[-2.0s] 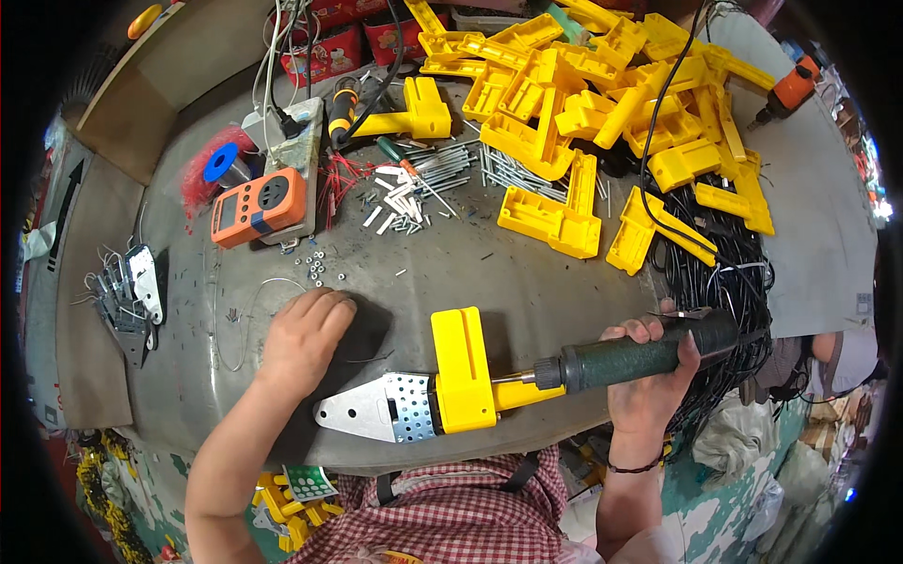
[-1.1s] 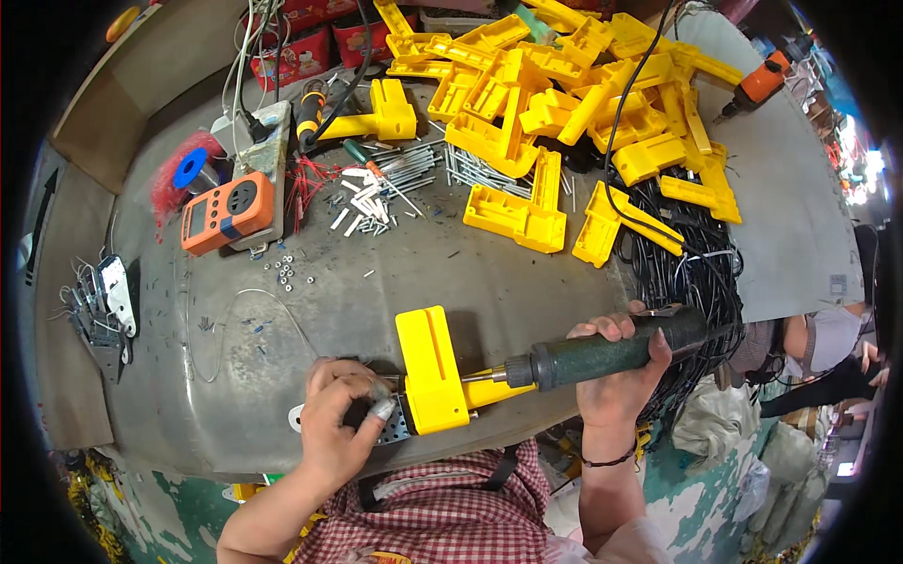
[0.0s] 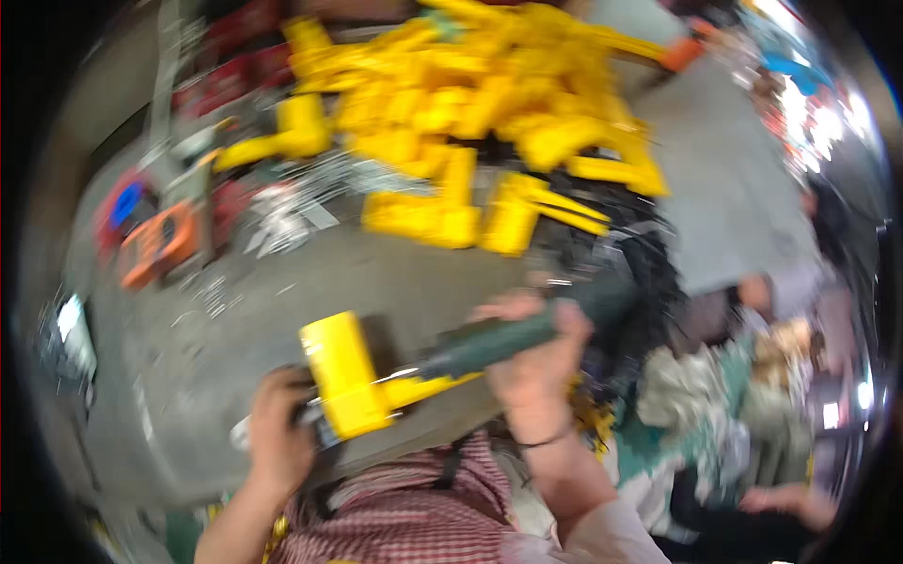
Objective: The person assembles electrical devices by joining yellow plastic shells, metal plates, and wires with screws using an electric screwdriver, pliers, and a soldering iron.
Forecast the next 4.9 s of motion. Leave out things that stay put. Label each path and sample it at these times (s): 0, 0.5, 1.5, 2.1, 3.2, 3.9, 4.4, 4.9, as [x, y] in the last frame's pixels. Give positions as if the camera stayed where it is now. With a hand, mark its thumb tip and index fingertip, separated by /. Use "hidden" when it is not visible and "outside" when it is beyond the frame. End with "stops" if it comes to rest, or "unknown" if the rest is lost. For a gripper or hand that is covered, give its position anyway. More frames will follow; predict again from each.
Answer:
yellow plastic shell with metal plate: [347, 405] [353, 408] [348, 406] [354, 397] [341, 403] [355, 394] [365, 386] [346, 377]
dark green electric screwdriver: [519, 331] [510, 329] [535, 367] [529, 369] [521, 369] [533, 362] [571, 318] [601, 278]
left hand: [296, 416]/[302, 396] [316, 422]/[316, 404] [346, 447]/[321, 378] [366, 438]/[327, 360] [316, 446]/[303, 444] [332, 433]/[315, 414] [361, 418]/[348, 399] [343, 436]/[311, 397]
right hand: [562, 308]/[531, 293] [572, 301]/[547, 272] [595, 341]/[571, 300] [592, 344]/[571, 309] [585, 342]/[560, 308] [585, 333]/[557, 312] [541, 302]/[549, 295] [627, 242]/[604, 228]

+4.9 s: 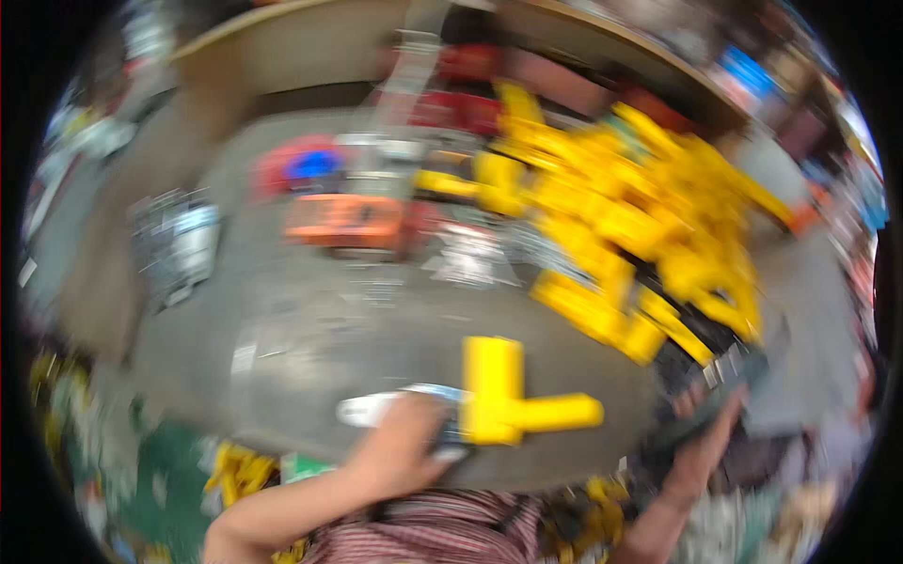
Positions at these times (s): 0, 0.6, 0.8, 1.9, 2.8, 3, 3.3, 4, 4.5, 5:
yellow plastic shell with metal plate: [484, 415] [439, 428] [439, 426] [461, 444] stops
dark green electric screwdriver: [701, 412] [755, 366] stops
black power cord: hidden hidden hidden [646, 369] [622, 379] [620, 381] [625, 381] [632, 384] [633, 383] [645, 387]
white insulating sleeve: hidden hidden hidden hidden [453, 390] [438, 390] [437, 398] [459, 405] [473, 409] [511, 379]
left hand: [444, 459]/[439, 416] [362, 421]/[380, 395] [378, 423]/[393, 394] [462, 357]/[492, 337] [445, 394]/[444, 378] [440, 399]/[436, 379] [446, 414]/[443, 397] [449, 420]/[456, 402] [454, 424]/[466, 412] [452, 297]/[450, 279]
right hand: [730, 388]/[716, 372] [671, 398]/[671, 399] [726, 372]/[736, 368] [534, 362]/[539, 328] [505, 416]/[503, 406] [500, 422]/[499, 410] [492, 425]/[493, 415] [490, 429]/[498, 421] [500, 431]/[504, 391] [540, 376]/[526, 370]

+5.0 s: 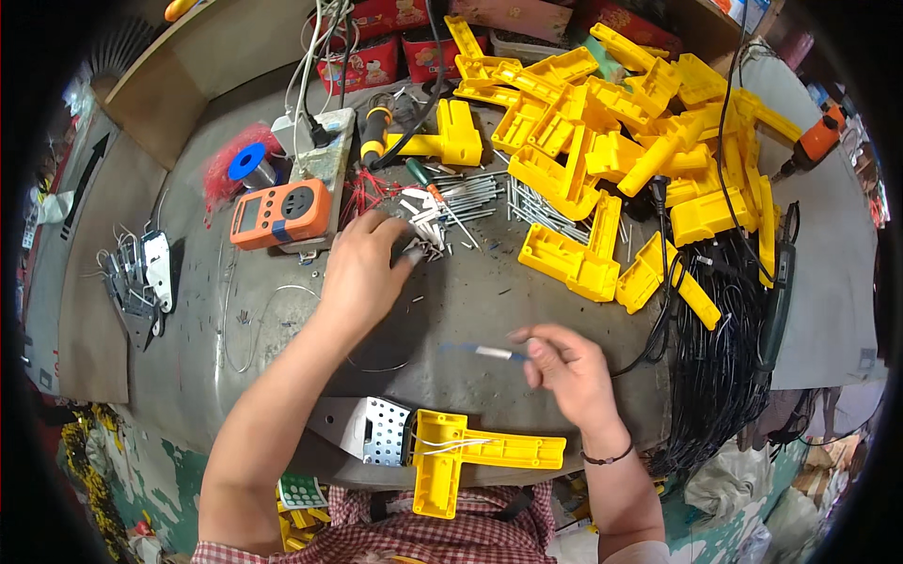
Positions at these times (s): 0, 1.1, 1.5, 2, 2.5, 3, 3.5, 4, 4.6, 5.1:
short red wire: hidden hidden hidden hidden hidden [442, 334] [472, 385] [456, 375] [466, 399] [469, 401]
white insulating sleeve: [492, 352] [482, 404] [477, 427] [485, 403] [492, 381] [498, 360] [528, 385] hidden hidden hidden
left hand: [413, 268]/[407, 248] [429, 397]/[427, 371] [448, 407]/[447, 392] [409, 411]/[418, 394] [347, 244]/[362, 216] [445, 352]/[431, 307] [436, 388]/[457, 368] [435, 399]/[441, 378] [443, 417]/[440, 400] [450, 417]/[449, 396]
right hand: [525, 345]/[509, 338] [492, 410]/[502, 401] [491, 413]/[493, 393] [462, 417]/[465, 397] [472, 371]/[474, 364] [461, 370]/[467, 359] [488, 393]/[494, 390] [475, 409]/[479, 394] [484, 406]/[488, 392] [490, 407]/[485, 377]

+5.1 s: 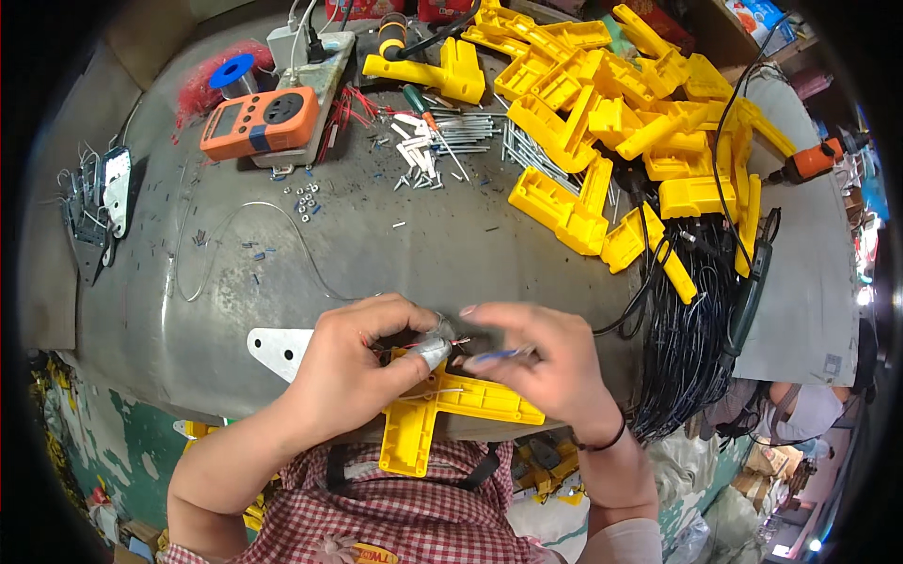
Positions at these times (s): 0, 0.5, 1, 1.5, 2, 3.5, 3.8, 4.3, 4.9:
short red wire: [451, 343] [429, 317] [431, 309] [390, 407] [395, 336] [398, 298] [396, 302] [402, 316] [402, 320]
left hand: [428, 360]/[429, 335] [413, 339]/[415, 318] [410, 321]/[409, 301] [413, 352]/[418, 325] [418, 350]/[415, 303] [394, 362]/[414, 347] [399, 363]/[410, 346] [420, 382]/[427, 361] [420, 383]/[423, 361]
right hand: [474, 350]/[471, 316] [469, 320]/[479, 309] [458, 332]/[455, 313] [441, 325]/[434, 327] [453, 336]/[452, 323] [438, 396]/[446, 368] [466, 397]/[447, 367] [453, 371]/[452, 355] [444, 383]/[452, 366]

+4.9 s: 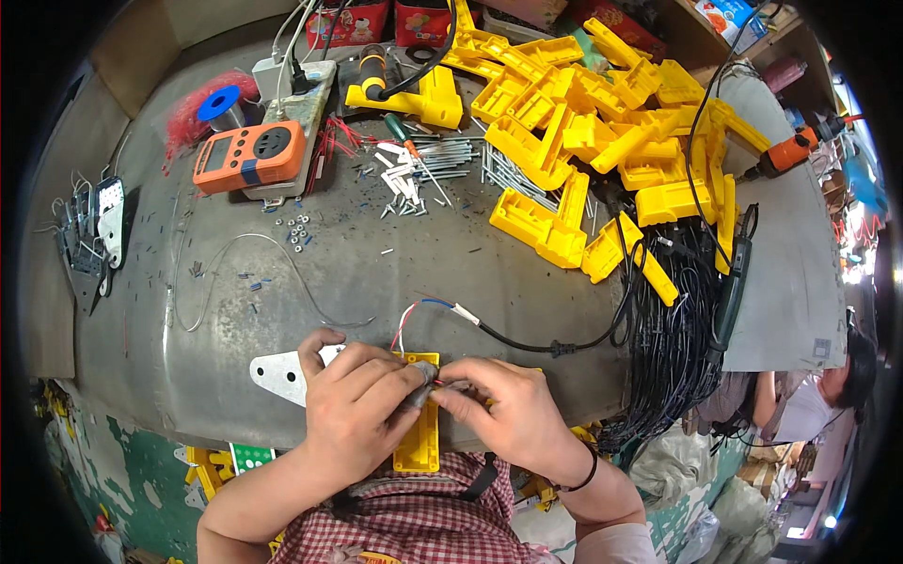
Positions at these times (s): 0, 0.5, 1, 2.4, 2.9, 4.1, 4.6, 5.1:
yellow plastic shell with metal plate: [420, 412] [419, 417] [419, 427] [430, 406] [428, 380] [431, 407] [425, 388] [422, 385]
short red wire: [397, 341] [403, 331] [402, 327] [406, 319] [412, 300] [393, 325] [424, 310] [405, 304]
left hand: [417, 399]/[419, 377] [420, 404]/[421, 387] [424, 405]/[422, 386] [429, 394]/[423, 380] [422, 381]/[421, 362] [424, 384]/[441, 370] [421, 376]/[408, 292] [417, 369]/[385, 297]
right hand: [439, 397]/[446, 381] [453, 390]/[449, 358] [452, 393]/[451, 349] [453, 373]/[447, 330] [438, 290]/[436, 280] [443, 372]/[438, 358] [466, 354]/[451, 340] [448, 358]/[446, 336]

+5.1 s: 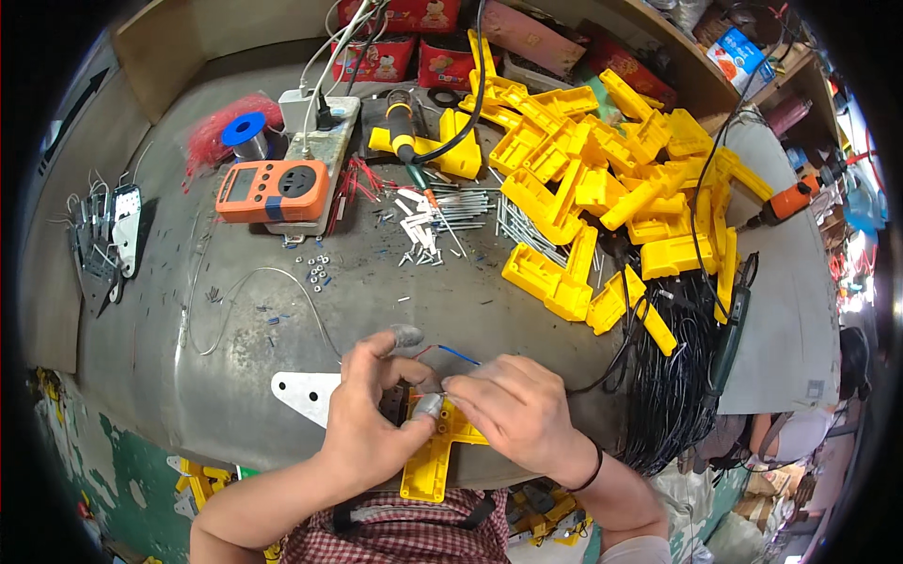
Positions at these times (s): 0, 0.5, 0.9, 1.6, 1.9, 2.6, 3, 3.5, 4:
black power cord: [618, 360] [550, 396] stops
black and yellow soldering iron: [401, 127] [401, 127] [410, 135] [567, 231] [562, 226] [552, 237] [544, 237] [550, 238] [582, 187]
thin silver solder wire: [292, 276] [293, 275] [292, 303] [315, 285] [315, 280] [326, 295] [320, 295] [321, 297] [275, 290]
left hand: [429, 412]/[403, 344] [324, 359]/[348, 344] [365, 361]/[374, 337] [405, 323]/[398, 308] [405, 323]/[396, 306] [404, 370]/[395, 348] [402, 366]/[392, 347] [393, 369]/[383, 346] [295, 378]/[298, 351]
right hand: [459, 404]/[459, 384] [465, 399]/[468, 387] [404, 156]/[408, 111] [585, 204]/[567, 201] [577, 203]/[563, 198] [564, 207]/[546, 216] [550, 204]/[534, 215] [550, 214]/[537, 220] [587, 183]/[584, 184]

